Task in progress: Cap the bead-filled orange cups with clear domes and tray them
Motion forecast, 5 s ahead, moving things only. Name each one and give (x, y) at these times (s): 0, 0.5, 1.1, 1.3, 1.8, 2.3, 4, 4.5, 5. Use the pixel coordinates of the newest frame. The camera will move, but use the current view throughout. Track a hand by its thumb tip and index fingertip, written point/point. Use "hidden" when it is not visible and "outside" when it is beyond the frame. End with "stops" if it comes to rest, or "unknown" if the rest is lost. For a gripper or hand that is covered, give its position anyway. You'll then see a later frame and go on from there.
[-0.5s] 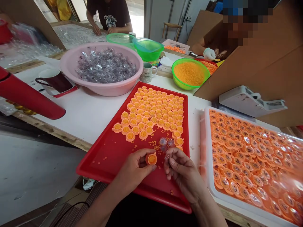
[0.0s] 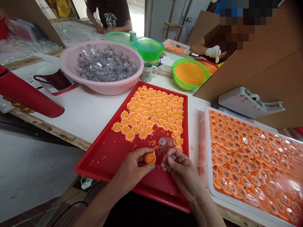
orange bead-filled cup: (151, 158) (151, 159) (154, 163) (156, 161) (156, 161) (155, 159) outside hidden hidden
orange bead-filled cup: (130, 136) (130, 136) (130, 136) (130, 136) (130, 136) (130, 136) hidden hidden (142, 151)
clear plastic dome: (165, 161) (166, 161) (156, 163) (157, 162) (157, 169) hidden outside hidden hidden
left hand: (155, 164)/(156, 152) (155, 165)/(156, 152) (157, 168)/(164, 155) (157, 167)/(163, 153) (156, 164)/(160, 157) (157, 164)/(155, 153) unknown
right hand: (168, 158)/(168, 155) (167, 160)/(166, 155) (156, 162)/(157, 161) (158, 161)/(158, 156) (160, 164)/(160, 168) (158, 164)/(161, 169) outside unknown

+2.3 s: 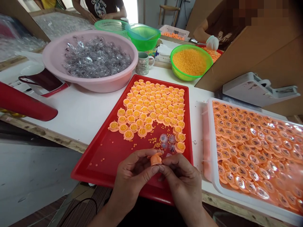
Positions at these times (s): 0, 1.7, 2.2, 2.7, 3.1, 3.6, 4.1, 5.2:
orange bead-filled cup: (156, 160) outside hidden hidden hidden hidden hidden hidden
orange bead-filled cup: (128, 134) hidden hidden (145, 150) (151, 162) (152, 165) (150, 158) (149, 156)
right hand: (159, 165)/(162, 170) outside unknown

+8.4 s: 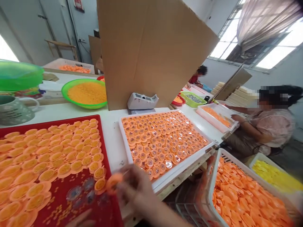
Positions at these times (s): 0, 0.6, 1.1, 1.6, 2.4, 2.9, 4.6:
orange bead-filled cup: (114, 183) (138, 149) hidden hidden hidden hidden hidden
orange bead-filled cup: (38, 202) (38, 202) outside outside outside outside (102, 209)
clear plastic dome: (114, 183) (138, 148) hidden hidden hidden hidden hidden
clear plastic dome: hidden hidden hidden hidden outside outside (89, 222)
right hand: (115, 185)/(120, 178) (136, 145)/(136, 149) (112, 177)/(111, 177) (95, 205)/(86, 219) outside outside (85, 224)/(90, 211)

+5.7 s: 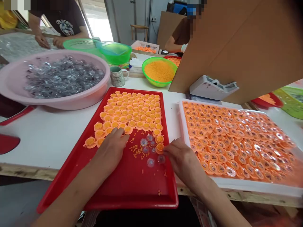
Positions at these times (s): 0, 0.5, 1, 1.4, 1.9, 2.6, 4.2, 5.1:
orange bead-filled cup: (128, 130) (121, 155) (122, 168) (128, 170) (138, 174) (136, 174) (210, 137) hidden
orange bead-filled cup: (126, 131) (126, 131) (126, 131) (126, 131) (126, 131) (126, 131) (128, 128) (132, 153)
clear plastic dome: (151, 163) (150, 168) (150, 174) (147, 172) (143, 175) (141, 178) (209, 137) hidden
left hand: (124, 141)/(128, 146) (120, 154)/(124, 160) (130, 167)/(128, 166) (140, 164)/(139, 163) (143, 169)/(148, 166) (141, 179)/(145, 164) (131, 129)/(134, 127) (131, 153)/(133, 151)
right hand: (169, 152)/(165, 156) (157, 170)/(144, 168) (152, 171)/(150, 177) (150, 166)/(151, 168) (147, 167)/(146, 172) (151, 174)/(147, 177) (211, 135)/(214, 139) (148, 148)/(142, 150)

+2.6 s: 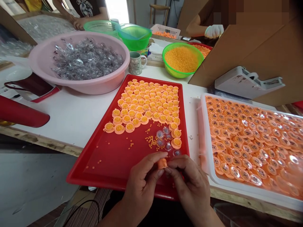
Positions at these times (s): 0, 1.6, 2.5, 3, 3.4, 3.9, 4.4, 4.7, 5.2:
orange bead-filled cup: (162, 164) (240, 138) hidden hidden hidden hidden hidden hidden hidden
orange bead-filled cup: (144, 120) (150, 117) (152, 143) (144, 155) (141, 151) (149, 156) (156, 155) (162, 157) (162, 155)
clear plastic dome: (163, 168) (233, 137) hidden hidden hidden hidden hidden hidden hidden
clear plastic dome: hidden hidden hidden (157, 177) (157, 177) (164, 171) (163, 163) (162, 158) (161, 161)
left hand: (162, 169)/(167, 155) (150, 119)/(152, 117) (149, 143)/(151, 141) (152, 157)/(152, 148) (147, 155)/(147, 143) (155, 160)/(155, 149) (159, 152)/(160, 147) (160, 151)/(165, 149) (163, 158)/(160, 144)
right hand: (172, 166)/(169, 169) (238, 135)/(240, 140) (166, 140)/(159, 141) (170, 154)/(166, 151) (166, 176)/(157, 182) (164, 173)/(165, 175) (162, 167)/(165, 164) (165, 159)/(166, 158) (165, 162)/(166, 159)

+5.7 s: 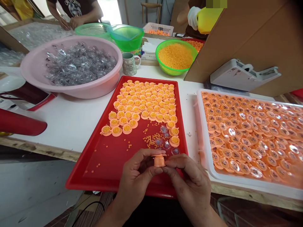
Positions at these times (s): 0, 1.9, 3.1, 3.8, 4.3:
orange bead-filled cup: (159, 160) (230, 138) hidden hidden hidden
orange bead-filled cup: (127, 129) (134, 141) (147, 158) stops
left hand: (164, 163)/(161, 154) (135, 141)/(134, 138) (150, 161)/(150, 156) stops
right hand: (167, 165)/(167, 170) (229, 134)/(230, 140) (165, 165)/(157, 170) (175, 168)/(157, 157) (174, 168)/(156, 156)

